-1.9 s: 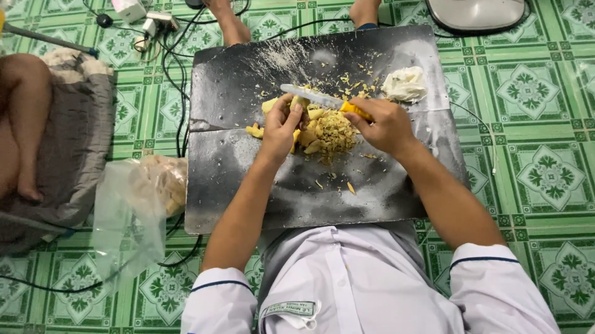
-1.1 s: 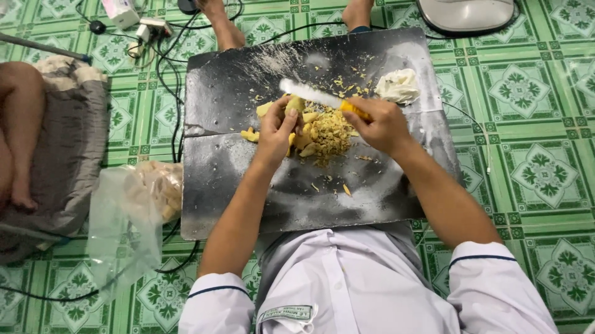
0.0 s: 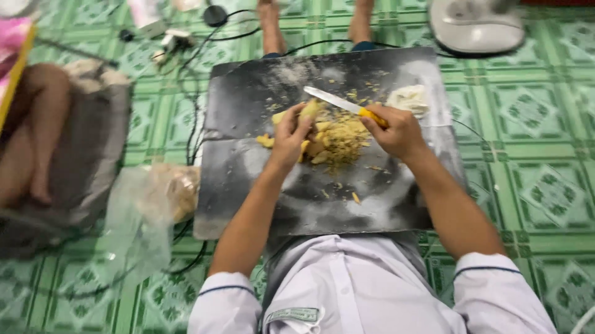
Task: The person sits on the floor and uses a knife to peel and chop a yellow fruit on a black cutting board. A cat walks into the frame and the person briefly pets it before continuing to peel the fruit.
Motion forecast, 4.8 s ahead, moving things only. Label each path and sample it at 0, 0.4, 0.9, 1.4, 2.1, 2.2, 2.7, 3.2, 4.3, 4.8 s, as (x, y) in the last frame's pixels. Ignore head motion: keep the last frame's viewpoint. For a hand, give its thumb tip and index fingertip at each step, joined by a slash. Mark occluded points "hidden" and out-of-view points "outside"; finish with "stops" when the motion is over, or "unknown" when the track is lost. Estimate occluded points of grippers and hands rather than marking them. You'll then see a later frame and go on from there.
knife with yellow handle: (346, 105) (342, 114) (339, 120) (335, 113) (331, 119) (331, 119) (331, 119) (348, 100) (351, 100) (340, 118)
right hand: (363, 121)/(365, 112) (359, 125)/(361, 115) (358, 127)/(361, 117) (354, 125)/(355, 118) (351, 129)/(353, 120) (351, 129)/(352, 120) (351, 130)/(352, 120) (361, 120)/(365, 110) (362, 120)/(365, 110) (361, 127)/(360, 117)

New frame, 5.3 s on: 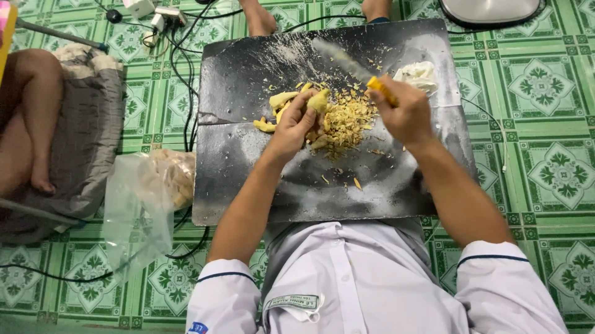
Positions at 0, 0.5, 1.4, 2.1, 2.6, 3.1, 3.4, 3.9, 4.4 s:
knife with yellow handle: (357, 71) (352, 75) (333, 105) stops
right hand: (366, 94)/(372, 84) (365, 96)/(370, 86) (355, 113)/(356, 101) (355, 114)/(353, 102) stops

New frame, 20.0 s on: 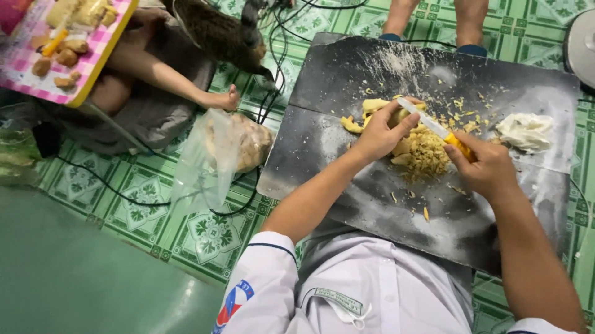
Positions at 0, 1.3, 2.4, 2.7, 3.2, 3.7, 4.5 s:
knife with yellow handle: (435, 126) (438, 124) (437, 124) (436, 129) (428, 128) (442, 113) (419, 121)
yellow piece of ginger being peeled: (403, 115) (407, 113) (404, 111) (406, 115) (398, 116) (396, 106) (396, 105)
left hand: (418, 117)/(422, 103) (419, 117)/(425, 104) (420, 114)/(424, 103) (420, 121)/(425, 101) (411, 120)/(412, 107) (407, 113)/(403, 89) (396, 117)/(399, 94)
right hand: (451, 148)/(458, 131) (451, 146)/(456, 131) (449, 145)/(456, 130) (451, 148)/(454, 138) (441, 146)/(448, 139) (444, 138)/(454, 131) (434, 138)/(442, 131)

